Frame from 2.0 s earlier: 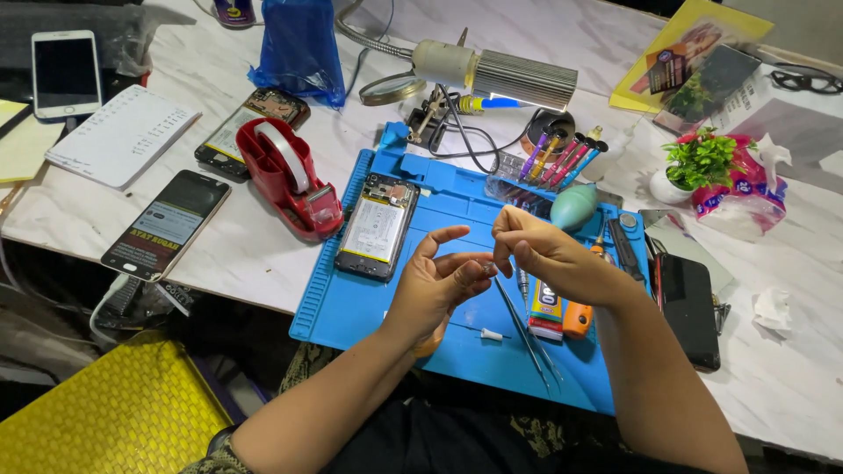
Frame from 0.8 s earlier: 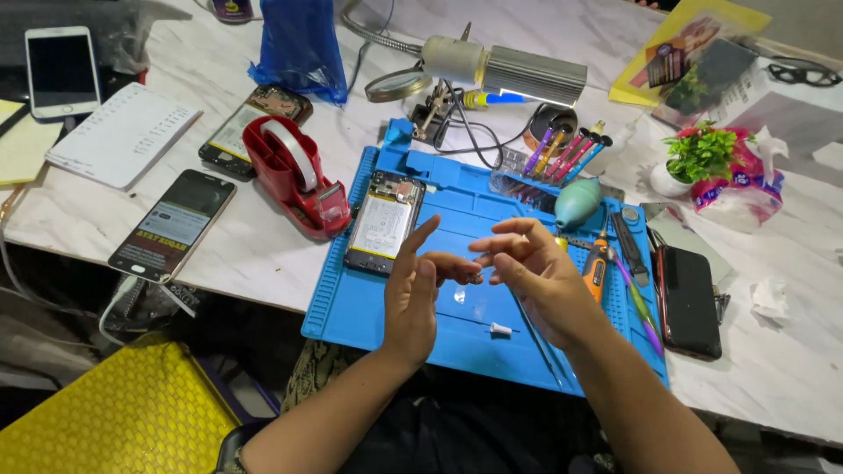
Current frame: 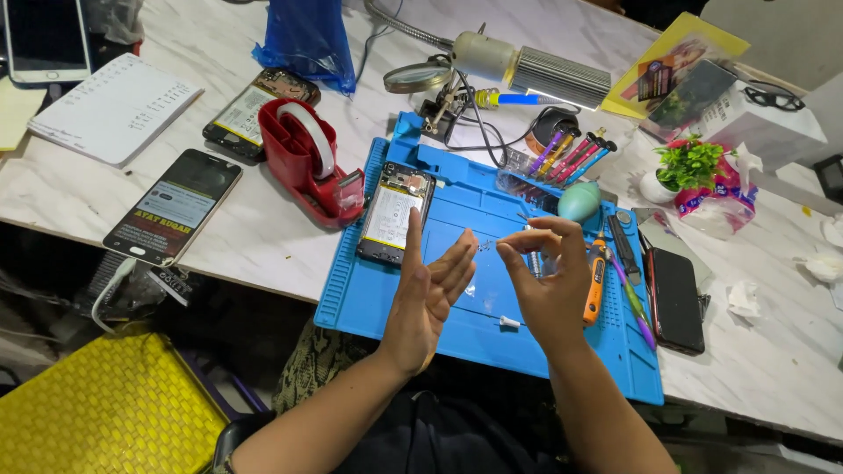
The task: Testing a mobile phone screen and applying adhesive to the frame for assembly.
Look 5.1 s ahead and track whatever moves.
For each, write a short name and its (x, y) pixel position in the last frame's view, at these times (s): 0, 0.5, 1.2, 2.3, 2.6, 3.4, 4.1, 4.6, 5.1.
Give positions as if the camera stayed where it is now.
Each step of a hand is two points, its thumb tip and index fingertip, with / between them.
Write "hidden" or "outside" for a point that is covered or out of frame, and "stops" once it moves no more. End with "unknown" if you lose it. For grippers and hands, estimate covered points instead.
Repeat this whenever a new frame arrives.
small piece of clear tape: (485, 245) (477, 243) (473, 264) (489, 251) (489, 259) (498, 267) (507, 268) (501, 270) (500, 274)
left hand: (418, 264)/(413, 214) (407, 263)/(413, 217) (401, 274)/(416, 221) (420, 286)/(442, 232) (429, 295)/(452, 243) (432, 294)/(447, 241) (459, 309)/(459, 245) (458, 306)/(466, 254) (460, 314)/(463, 250)
right hand: (497, 245)/(527, 219) (489, 243)/(507, 235) (479, 268)/(512, 248) (492, 258)/(530, 228) (495, 266)/(527, 242) (496, 274)/(539, 240) (508, 273)/(555, 250) (507, 278)/(547, 252) (500, 281)/(553, 239)

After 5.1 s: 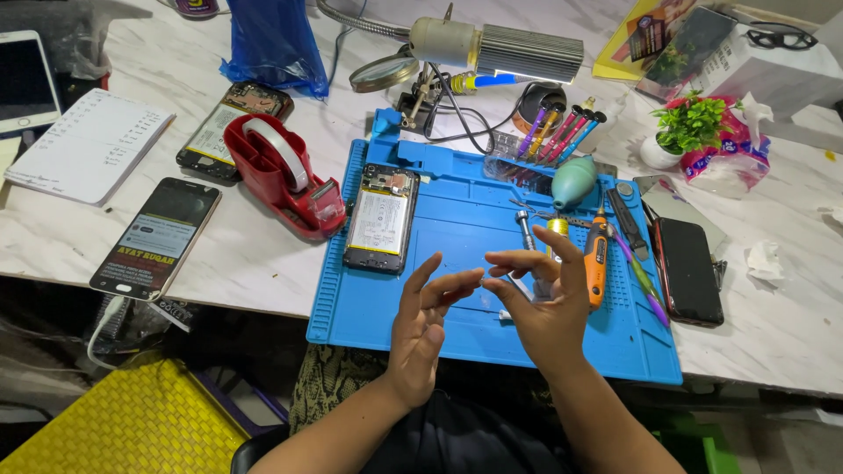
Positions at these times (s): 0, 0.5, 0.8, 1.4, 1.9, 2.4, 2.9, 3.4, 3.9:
small piece of clear tape: (481, 276) (475, 267) (473, 258) (478, 262) (461, 274) (386, 254) (295, 231) (304, 213) (316, 216)
left hand: (438, 327)/(439, 256) (420, 309)/(426, 242) (413, 295)/(418, 233) (398, 276)/(430, 237) (440, 294)/(391, 232) (315, 246)/(261, 212) (316, 243)/(249, 210) (281, 235)/(242, 214) (319, 229)/(302, 223)
right hand: (484, 282)/(534, 232) (476, 266)/(531, 220) (474, 265)/(522, 225) (490, 263)/(511, 224) (471, 272)/(499, 228) (357, 221)/(359, 187) (354, 206)/(330, 180) (321, 177)/(329, 167) (303, 192)/(306, 198)

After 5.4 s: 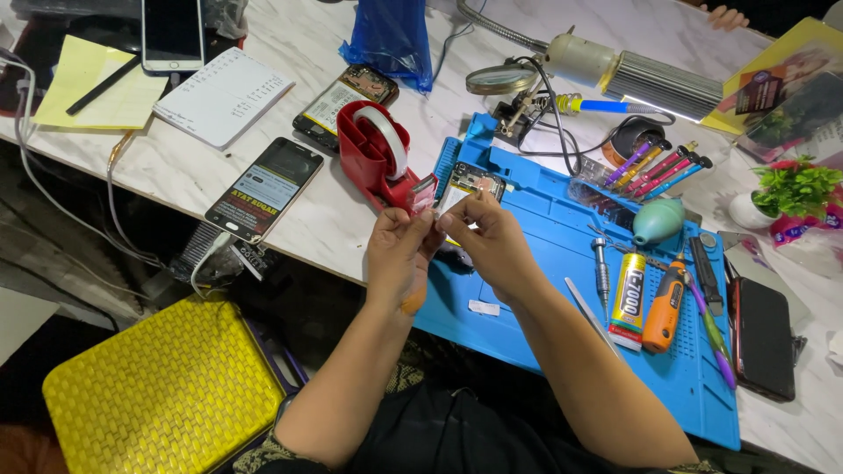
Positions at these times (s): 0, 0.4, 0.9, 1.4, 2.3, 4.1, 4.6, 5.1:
small piece of clear tape: (435, 216) (439, 217) (420, 206) (418, 205) hidden hidden hidden hidden
left hand: (427, 211)/(408, 220) (432, 210)/(413, 214) (431, 213)/(408, 215) (434, 214)/(412, 212) (455, 252)/(443, 262) (332, 249)/(321, 258) (343, 271)/(341, 289) (521, 297)/(522, 302)
right hand: (444, 216)/(441, 233) (446, 222)/(447, 232) (428, 191)/(431, 193) (422, 202)/(430, 202) (718, 160)/(682, 149) unknown

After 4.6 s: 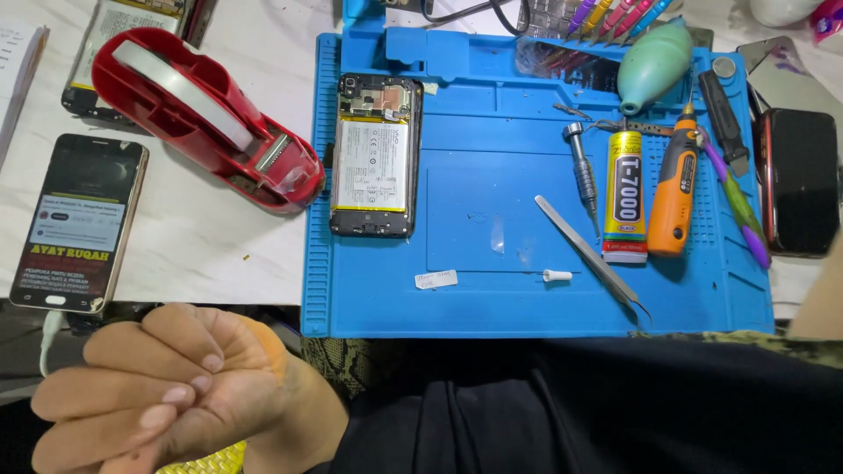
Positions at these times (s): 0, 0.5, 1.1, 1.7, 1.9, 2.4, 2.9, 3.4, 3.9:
clear plastic film scrap: (498, 237) (498, 237) (498, 237) (498, 237) (504, 243) (520, 256) (514, 259) (568, 315) (645, 394)
left hand: (118, 446)/(171, 420) (464, 301)/(468, 309) (492, 263)/(489, 249) (548, 222)/(579, 207) (545, 237)/(569, 249) (524, 254)/(531, 240) (504, 256)/(525, 252) (504, 244)/(504, 250) (691, 386)/(682, 395)

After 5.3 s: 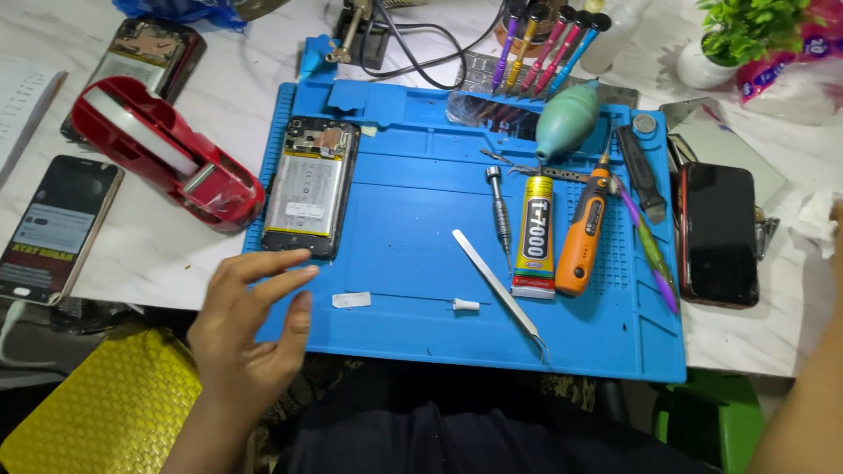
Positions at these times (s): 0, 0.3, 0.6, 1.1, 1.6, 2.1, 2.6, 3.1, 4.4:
T-7000 glue tube: (535, 234) (535, 234) (532, 238) (538, 235) (527, 298) (522, 297) stops
small white glue cap: (465, 304) (465, 304) (465, 304) (465, 293) (465, 274) (470, 283) (473, 280) (467, 276) (465, 274)
crumpled white tissue: hidden (813, 218) (819, 258) stops
left hand: (311, 288)/(320, 272) (441, 257)/(466, 247) (434, 240)/(446, 231) (465, 298)/(479, 309) (456, 287)/(459, 264) (460, 298)/(459, 276) (470, 291)/(463, 276) (462, 289)/(458, 269) (458, 284)/(449, 268)

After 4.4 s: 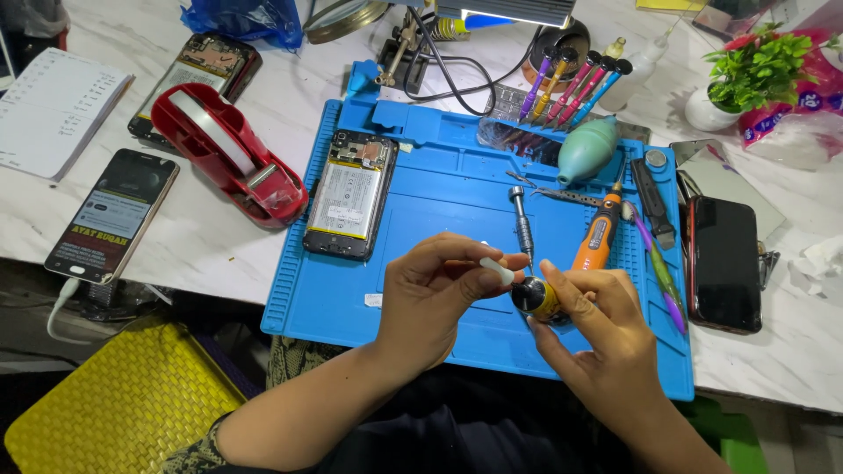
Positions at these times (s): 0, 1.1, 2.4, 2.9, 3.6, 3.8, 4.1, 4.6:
T-7000 glue tube: (540, 299) (543, 303) (544, 303) (540, 293) (538, 325) (533, 324) (532, 318) (538, 314)
small white glue cap: (497, 270) (498, 269) (501, 274) (475, 268) (488, 290) (483, 272) (489, 272) (494, 307)
left hand: (497, 273)/(489, 258) (494, 271)/(495, 256) (506, 280)/(503, 265) (491, 277)/(484, 263) (481, 277)/(492, 275) (476, 273)/(487, 246) (486, 277)/(485, 266) (484, 307)/(495, 298)
right hand: (533, 315)/(548, 267) (534, 323)/(550, 269) (535, 324)/(552, 271) (531, 303)/(550, 268) (520, 345)/(527, 287) (512, 335)/(526, 278) (515, 332)/(531, 277) (531, 329)/(545, 288)

